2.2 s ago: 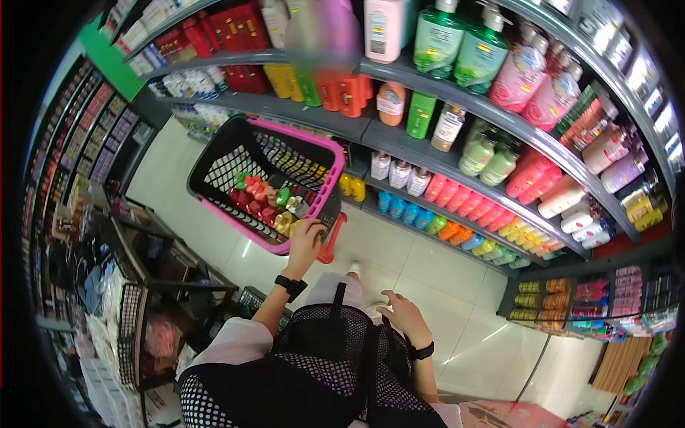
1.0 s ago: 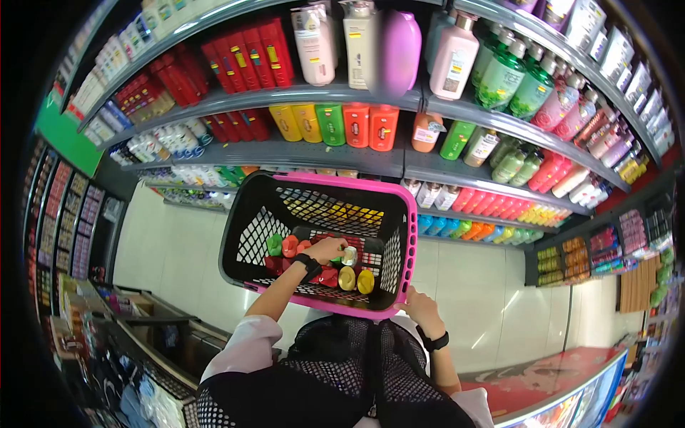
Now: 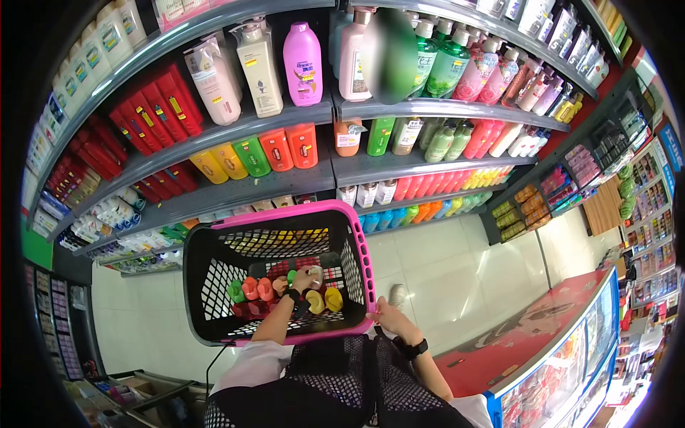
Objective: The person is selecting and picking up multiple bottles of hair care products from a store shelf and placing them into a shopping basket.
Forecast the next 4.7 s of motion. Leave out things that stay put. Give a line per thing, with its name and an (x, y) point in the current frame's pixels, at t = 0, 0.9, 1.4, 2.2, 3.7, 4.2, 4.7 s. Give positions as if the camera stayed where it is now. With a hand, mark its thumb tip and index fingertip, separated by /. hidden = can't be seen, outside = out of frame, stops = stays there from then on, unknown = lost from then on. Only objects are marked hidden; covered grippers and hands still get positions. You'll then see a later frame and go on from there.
black and pink shopping basket: (280, 273) (300, 288) (286, 292) (290, 296) (290, 310) (281, 300) (278, 286)
pale bottle with gold cap: (315, 276) (383, 288) (433, 181) (416, 160) (414, 166) (416, 157) (416, 157)
bright green bottle: (292, 277) (292, 277) (292, 277) (292, 277) (292, 277) (292, 277) (302, 291)
left hand: (318, 272)/(313, 264) (387, 281)/(382, 260) (371, 314)/(346, 299) (373, 316)/(352, 311) (379, 323)/(360, 317) (384, 319)/(360, 309) (302, 281)/(290, 277)
right hand: (367, 312)/(379, 307) (370, 303)/(358, 275) (422, 190)/(431, 170) (410, 169)/(415, 147) (408, 161)/(429, 147) (401, 217)/(403, 208) (355, 298)/(352, 297)

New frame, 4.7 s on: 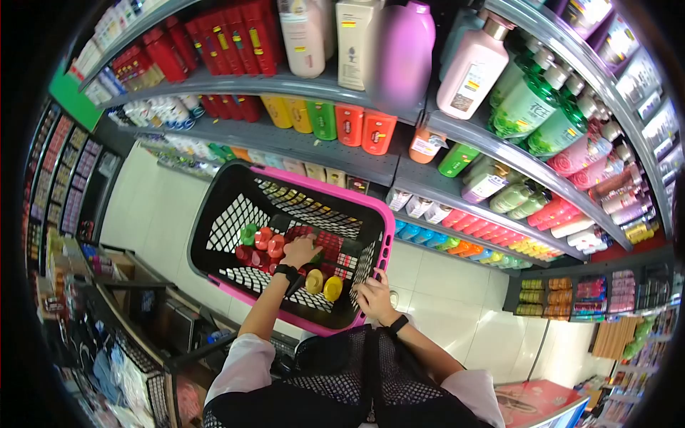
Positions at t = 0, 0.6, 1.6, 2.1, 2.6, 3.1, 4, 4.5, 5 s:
black and pink shopping basket: (291, 246) (298, 237) (290, 246) (290, 269) (291, 261) (293, 263) (294, 255) stops
bright green bottle: (316, 257) (316, 250) (341, 249) (369, 288) (444, 229) (458, 176) (452, 171) stops
left hand: (320, 248)/(311, 238) (314, 253)/(308, 236) (334, 253)/(330, 231) (371, 308)/(366, 272) (352, 325)/(341, 312) (354, 326)/(343, 317) (354, 318)/(340, 312) stops
right hand: (359, 290)/(357, 287) (362, 283)/(360, 278) (358, 284)/(356, 275) (362, 304)/(369, 266) (434, 235)/(456, 212) (452, 176)/(467, 157) (452, 160)/(475, 139) stops

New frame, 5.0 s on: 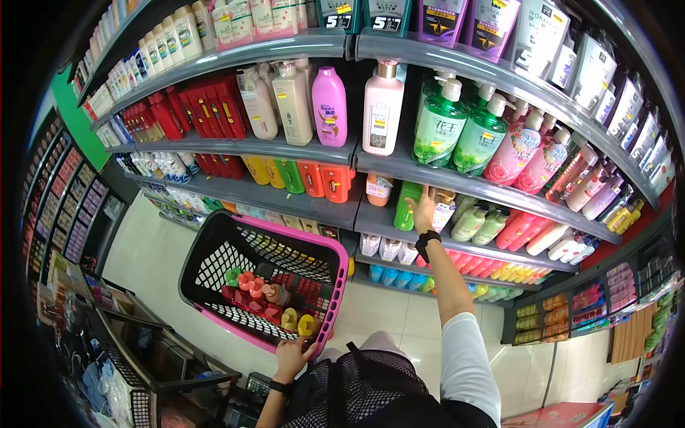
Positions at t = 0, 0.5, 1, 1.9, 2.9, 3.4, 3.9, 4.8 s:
black and pink shopping basket: (264, 282) (263, 283) (259, 297) (263, 283) (259, 282) (250, 284) (250, 284) (264, 288)
peach bottle with round tag: (276, 293) (276, 293) (276, 293) (276, 298) (277, 294) (277, 279) (312, 289) (371, 204)
left hand: (316, 342)/(308, 338) (315, 344)/(307, 340) (320, 357)/(309, 351) (273, 289)/(276, 293) (264, 277)/(263, 287) (266, 269)/(277, 263) (287, 296)/(297, 277) (307, 342)/(306, 338)
right hand: (406, 196)/(425, 177) (405, 198)/(423, 179) (370, 270)/(375, 260) (313, 338)/(310, 334) (312, 337)/(310, 332) (306, 317)/(309, 296) (315, 295)/(323, 275) (367, 211)/(380, 189)

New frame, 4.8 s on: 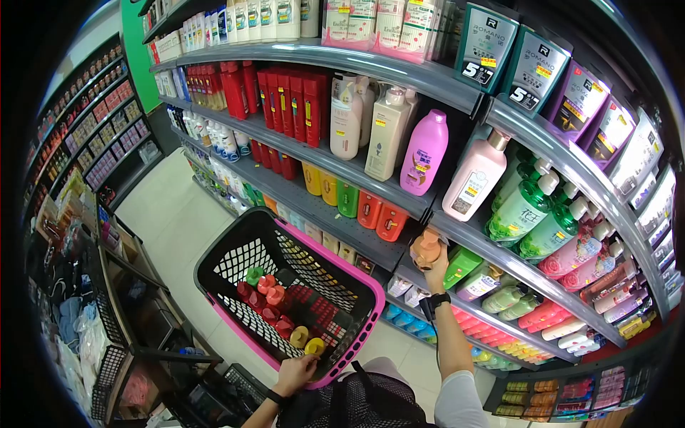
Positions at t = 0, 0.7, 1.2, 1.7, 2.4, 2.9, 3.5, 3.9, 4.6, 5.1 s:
black and pink shopping basket: (289, 296) (290, 296) (290, 296) (290, 295) (290, 295) (288, 298) (288, 313) (284, 303) (278, 283) (289, 288)
left hand: (315, 362)/(316, 358) (314, 361)/(315, 357) (314, 358)/(314, 354) (314, 355)/(315, 351) (314, 354)/(315, 350) (312, 355)/(313, 351) (310, 369)/(310, 365) (319, 370)/(316, 365) (217, 259)/(215, 245) (219, 260)/(218, 250)
right hand: (417, 253)/(437, 235) (428, 249)/(450, 237) (426, 243)/(440, 238) (430, 244)/(438, 240) (424, 245)/(434, 245) (431, 278)/(445, 280) (326, 382)/(327, 378) (320, 366)/(322, 362) (335, 340)/(337, 344) (278, 301)/(276, 284)

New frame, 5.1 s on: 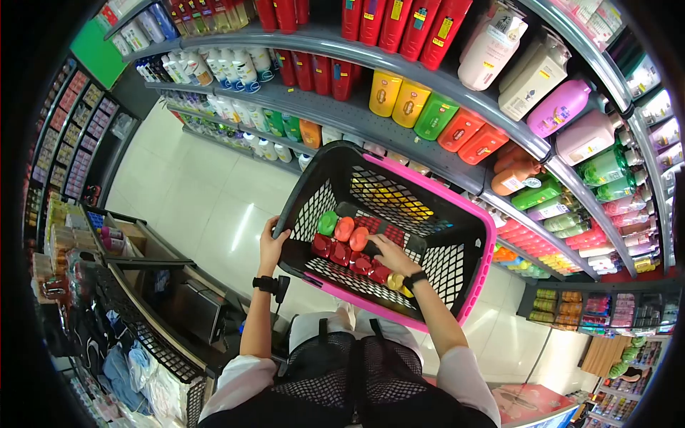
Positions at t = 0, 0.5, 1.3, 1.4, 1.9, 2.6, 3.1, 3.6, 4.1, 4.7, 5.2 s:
orange-red shampoo bottle: (359, 239) (357, 242) (370, 233) (374, 233) (447, 214) (492, 177) (488, 159) (485, 153) stops
right hand: (376, 254)/(370, 235) (364, 240)/(354, 227) (366, 234)/(370, 220) (371, 234)/(374, 220) (472, 210)/(468, 201) (504, 179)/(512, 175) (495, 150)/(506, 146) (490, 133)/(513, 132) (487, 130)/(512, 134) (480, 135)/(515, 139) (479, 137)/(516, 141)

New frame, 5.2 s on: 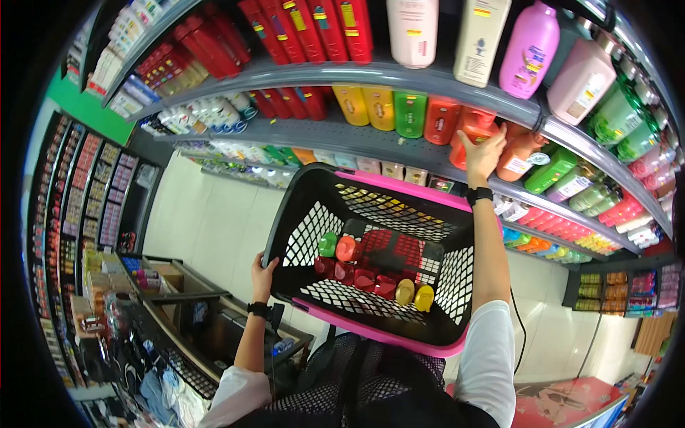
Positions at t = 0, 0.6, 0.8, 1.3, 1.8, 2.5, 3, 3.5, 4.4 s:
orange-red shampoo bottle: (346, 248) (346, 248) (348, 250) (358, 243) (381, 251) (385, 246) (385, 223) (421, 159) (440, 138)
right hand: (461, 129)/(505, 122) (355, 224)/(345, 222) (353, 244)/(343, 237) (358, 249)/(360, 232) (384, 252)/(374, 241) (375, 249)/(389, 235) (390, 236)/(387, 204) (424, 171)/(447, 157) (430, 132)/(455, 123)

